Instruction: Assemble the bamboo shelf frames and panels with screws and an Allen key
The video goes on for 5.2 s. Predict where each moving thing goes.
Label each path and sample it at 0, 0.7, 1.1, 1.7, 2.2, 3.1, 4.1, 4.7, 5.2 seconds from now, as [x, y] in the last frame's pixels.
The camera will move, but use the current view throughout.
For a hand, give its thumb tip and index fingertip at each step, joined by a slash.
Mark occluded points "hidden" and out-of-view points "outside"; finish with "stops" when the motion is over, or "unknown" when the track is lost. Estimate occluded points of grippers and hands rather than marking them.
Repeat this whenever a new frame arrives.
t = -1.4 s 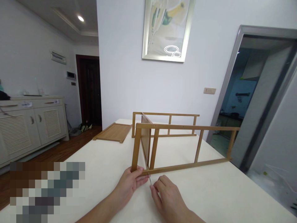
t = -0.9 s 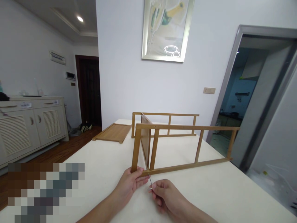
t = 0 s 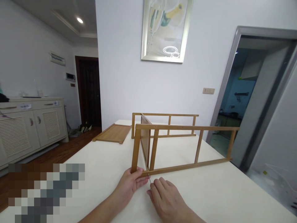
bamboo shelf frame with attached panel: [179, 146] [179, 147] [180, 147] [180, 148] [180, 149] [180, 153] [182, 153] stops
left hand: [144, 168]/[141, 170] [144, 168]/[142, 170] [144, 168]/[141, 170] [143, 171]/[139, 171] [144, 172]/[140, 172] [139, 161]/[138, 170] [139, 161]/[134, 175] [139, 160]/[135, 173] [140, 160]/[136, 170]
right hand: [152, 190]/[153, 196] [152, 185]/[152, 192] [152, 185]/[152, 190] [150, 186]/[148, 192] [151, 184]/[149, 194] [152, 195]/[147, 194] [150, 196]/[148, 195] [152, 194]/[148, 196] [152, 195]/[148, 195]

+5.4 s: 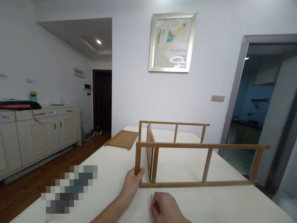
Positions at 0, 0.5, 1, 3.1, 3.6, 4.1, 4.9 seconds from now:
silver Allen key: [151, 199] [164, 200] [170, 195] hidden hidden [171, 193] [168, 189]
small metal screw: hidden hidden hidden hidden hidden [149, 156] [153, 146]
left hand: [145, 166]/[142, 175] [145, 168]/[140, 168] outside [163, 220]/[161, 218] unknown
right hand: [158, 208]/[154, 208] [174, 201]/[171, 208] [176, 201]/[173, 207] unknown

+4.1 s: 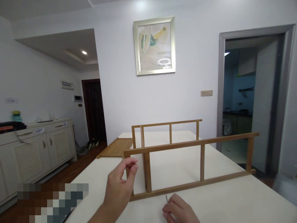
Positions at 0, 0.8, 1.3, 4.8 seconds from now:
small metal screw: [137, 164] [142, 152] stops
left hand: [136, 165]/[137, 162] [141, 153]/[142, 152] [141, 152]/[142, 151] [142, 154]/[144, 149]
right hand: [166, 211]/[164, 215] [163, 203]/[159, 207] [153, 190]/[152, 193] unknown

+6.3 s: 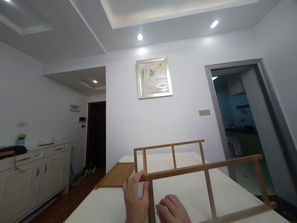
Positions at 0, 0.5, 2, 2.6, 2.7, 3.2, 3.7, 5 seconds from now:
bamboo shelf frame with attached panel: [188, 188] [185, 187] [186, 187] [188, 190] [188, 187] [183, 191] [181, 190] [188, 191]
small metal screw: [146, 177] [145, 176] [146, 177] [149, 177] [147, 176] [135, 175] [135, 176] [141, 176]
left hand: [144, 180]/[144, 171] [142, 180]/[144, 173] [143, 180]/[144, 171] [146, 178]/[147, 179] [147, 178]/[147, 178] [135, 175]/[134, 176] [133, 176]/[131, 171] [139, 178]/[140, 178]

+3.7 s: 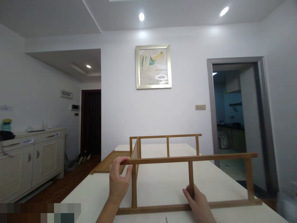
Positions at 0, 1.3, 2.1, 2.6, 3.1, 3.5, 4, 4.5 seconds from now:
bamboo shelf frame with attached panel: [174, 177] [180, 178] [182, 178] [183, 177] [184, 177] [182, 178] stops
small metal screw: [131, 163] [137, 164] stops
left hand: [129, 164]/[128, 159] [135, 165]/[136, 166] [136, 165]/[136, 166] [134, 164]/[138, 165] [136, 165]/[135, 164] [136, 164]/[137, 165] [135, 166]/[134, 162] [133, 165]/[137, 165]
right hand: [184, 188]/[187, 192] [190, 185]/[192, 188] stops

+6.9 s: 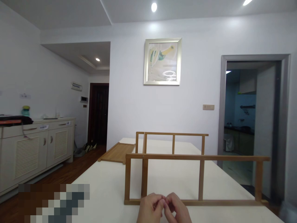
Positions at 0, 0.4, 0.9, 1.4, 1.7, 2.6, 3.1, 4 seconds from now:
bamboo shelf frame with attached panel: [184, 173] [184, 173] [179, 176] [178, 175] [180, 174] stops
silver Allen key: [163, 201] [147, 187] [141, 168] [143, 161] stops
left hand: [164, 195]/[167, 202] [150, 179]/[152, 180] [143, 169]/[138, 167] [144, 168]/[139, 163] [143, 168]/[139, 163] [145, 165]/[141, 164] [145, 163]/[141, 165] [144, 165]/[141, 159]
right hand: [163, 200]/[166, 208] [165, 203]/[163, 195] [166, 212]/[163, 203] [166, 213]/[163, 203] [167, 214]/[163, 204] [168, 213]/[163, 203] [168, 214]/[163, 204] [167, 213]/[161, 202]

